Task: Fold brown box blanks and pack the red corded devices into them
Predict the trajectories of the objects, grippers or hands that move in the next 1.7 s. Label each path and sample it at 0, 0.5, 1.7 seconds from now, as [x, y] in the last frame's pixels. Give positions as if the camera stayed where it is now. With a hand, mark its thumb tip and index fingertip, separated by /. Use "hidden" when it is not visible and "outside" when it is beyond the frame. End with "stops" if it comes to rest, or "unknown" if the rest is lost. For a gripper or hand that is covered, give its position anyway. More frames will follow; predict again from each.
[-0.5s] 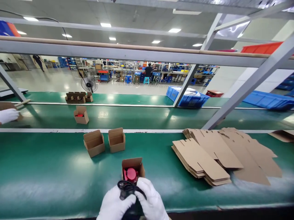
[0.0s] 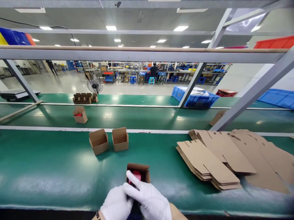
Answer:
red device with black cord: [136, 177] [137, 181] [134, 169]
brown cardboard box: [138, 174] [139, 173] [133, 166]
left hand: [132, 191]/[134, 195] [143, 191]/[133, 167] [135, 176]/[130, 168]
right hand: [134, 205]/[123, 191] [141, 192]/[137, 189] [142, 181]/[135, 158]

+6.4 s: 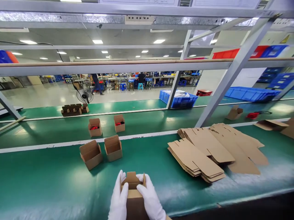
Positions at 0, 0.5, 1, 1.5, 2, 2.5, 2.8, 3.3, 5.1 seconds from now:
brown cardboard box: [134, 194] [135, 204] [133, 210] [134, 211] [127, 178] [131, 181] [130, 182] [130, 179] [139, 180]
right hand: [139, 188]/[138, 180] [141, 209]/[141, 185] outside outside/[134, 212] [137, 183]/[134, 159] unknown

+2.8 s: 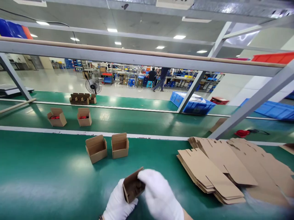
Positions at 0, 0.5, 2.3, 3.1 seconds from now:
brown cardboard box: [134, 185] [134, 181] [148, 187] [147, 190]
left hand: [134, 199]/[131, 180] [133, 196]/[132, 179] [138, 181]/[142, 172] [133, 189]/[134, 176]
right hand: [140, 189]/[134, 179] [137, 211]/[137, 207] [155, 196]/[140, 180] [147, 202]/[139, 184]

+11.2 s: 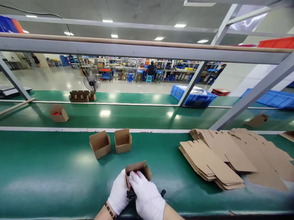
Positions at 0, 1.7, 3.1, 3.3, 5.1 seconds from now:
brown cardboard box: [138, 174] hidden [132, 171] [132, 171] [213, 116]
red device with black cord: [134, 180] [151, 204] [122, 178] [123, 176] [219, 113]
brown cardboard box blank: [209, 161] [209, 161] [209, 161] [209, 161] [206, 156]
right hand: [137, 197]/[126, 177] [146, 202]/[137, 195] [138, 175]/[136, 178] [137, 176]/[132, 178] [219, 170]/[217, 158]

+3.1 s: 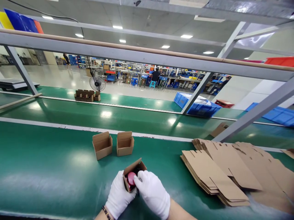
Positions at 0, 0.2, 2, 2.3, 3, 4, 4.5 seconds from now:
brown cardboard box: [134, 174] [134, 174] [222, 126] stops
red device with black cord: [132, 178] [133, 177] [230, 125] stops
brown cardboard box blank: [213, 174] [213, 174] [211, 168] [211, 167] [166, 197] [139, 196] [141, 216]
right hand: [138, 178]/[136, 182] [137, 180]/[132, 181] [223, 184]/[221, 171] [215, 186]/[215, 172] [161, 205]/[162, 184] [143, 197]/[142, 177] outside/[144, 208]

